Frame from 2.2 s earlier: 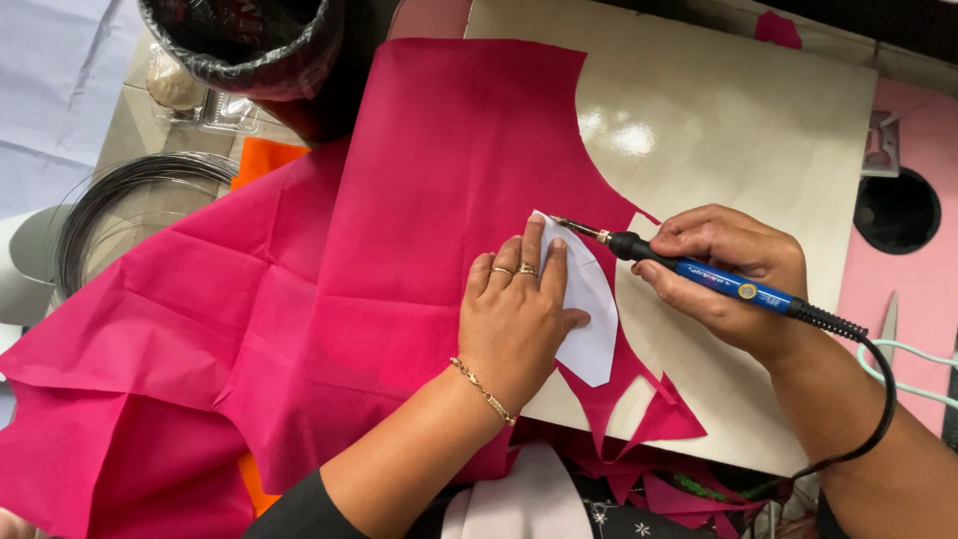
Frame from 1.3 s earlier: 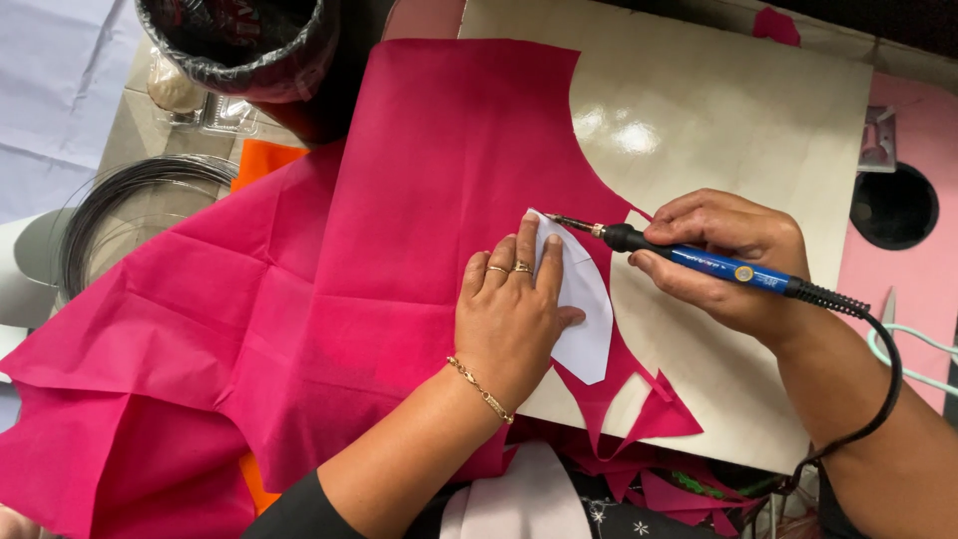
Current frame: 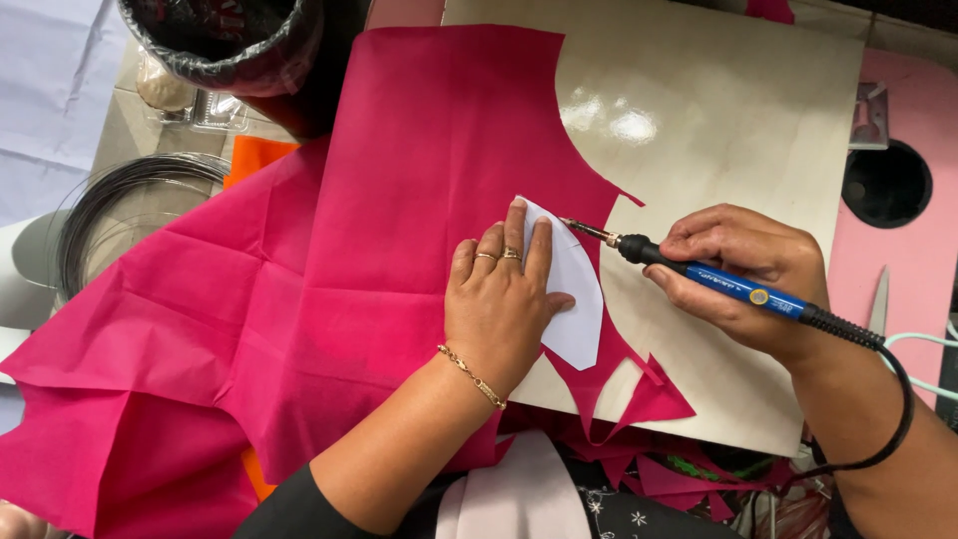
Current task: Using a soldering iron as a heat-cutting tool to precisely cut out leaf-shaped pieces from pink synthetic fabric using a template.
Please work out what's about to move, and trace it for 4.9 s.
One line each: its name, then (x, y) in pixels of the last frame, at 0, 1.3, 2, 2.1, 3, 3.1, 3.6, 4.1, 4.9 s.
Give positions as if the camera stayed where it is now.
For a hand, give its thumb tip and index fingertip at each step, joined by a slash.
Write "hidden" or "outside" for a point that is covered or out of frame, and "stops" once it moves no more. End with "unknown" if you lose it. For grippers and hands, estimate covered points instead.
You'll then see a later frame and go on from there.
blue and black soldering iron: (707, 277) (704, 340) (708, 368) (708, 373) (699, 410) (700, 413) (698, 431) (694, 442) (667, 469)
left hand: (564, 305)/(540, 225) (562, 296)/(554, 243) (562, 294)/(569, 253) (566, 305)/(570, 252) (587, 325)/(575, 249) (586, 324)/(574, 250) (589, 324)/(575, 253) (588, 324)/(574, 253) (586, 325)/(570, 258)
right hand: (649, 276)/(663, 258) (656, 321)/(672, 308) (660, 344)/(677, 335) (659, 349)/(676, 339) (653, 374)/(671, 372) (657, 375)/(672, 377) (657, 394)/(671, 393) (653, 407)/(670, 406) (639, 419)/(655, 430)

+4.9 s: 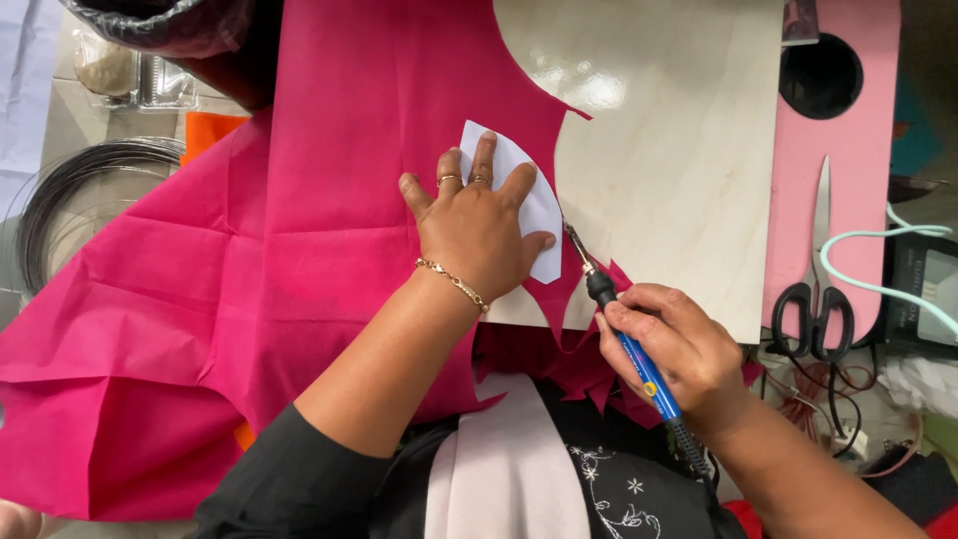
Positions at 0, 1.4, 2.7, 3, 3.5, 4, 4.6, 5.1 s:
blue and black soldering iron: (630, 347) (615, 390) (610, 417) (609, 423) (609, 430) (705, 403) (728, 244) (700, 222)
left hand: (549, 239)/(527, 177) (552, 257)/(528, 171) (549, 256)/(526, 172) (550, 255)/(527, 171) (548, 257)/(527, 171) (550, 254)/(526, 175) (546, 269)/(527, 170) (547, 272)/(528, 170)
right hand: (602, 308)/(615, 311) (591, 351)/(599, 352) (589, 377)/(596, 379) (590, 381)/(595, 382) (588, 390)/(596, 392) (653, 367)/(671, 370) (686, 263)/(685, 251) (663, 250)/(664, 237)

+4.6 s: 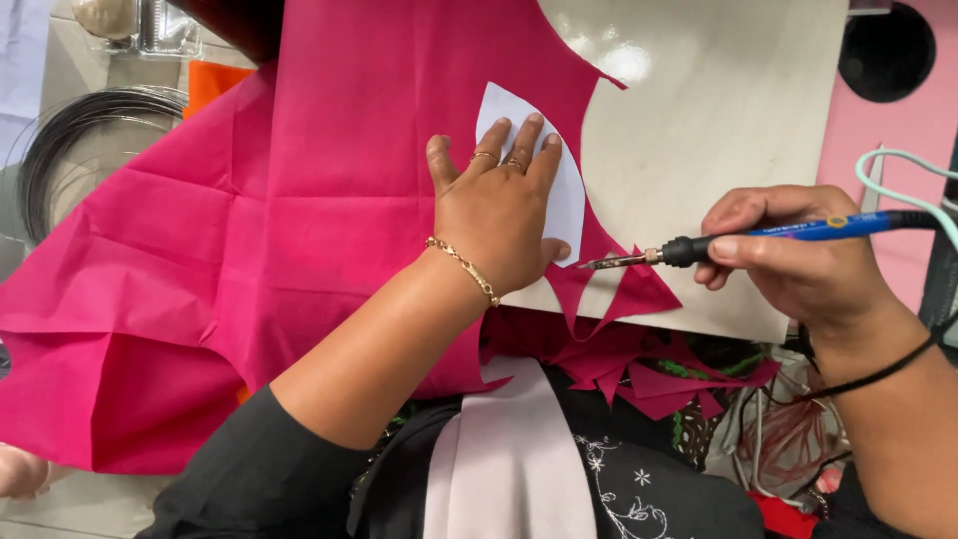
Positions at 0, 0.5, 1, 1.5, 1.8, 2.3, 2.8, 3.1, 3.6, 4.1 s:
blue and black soldering iron: (771, 235) (740, 209) (724, 214) (720, 213) (724, 212) (727, 209) (726, 209) (735, 207) (743, 205) (749, 204)
right hand: (721, 253)/(721, 239) (695, 236)/(698, 222) (680, 241)/(684, 230) (673, 240)/(682, 228) (676, 242)/(688, 228) (677, 238)/(690, 227) (678, 241)/(689, 227) (685, 239)/(696, 226) (691, 238)/(702, 224) (698, 236)/(709, 223)

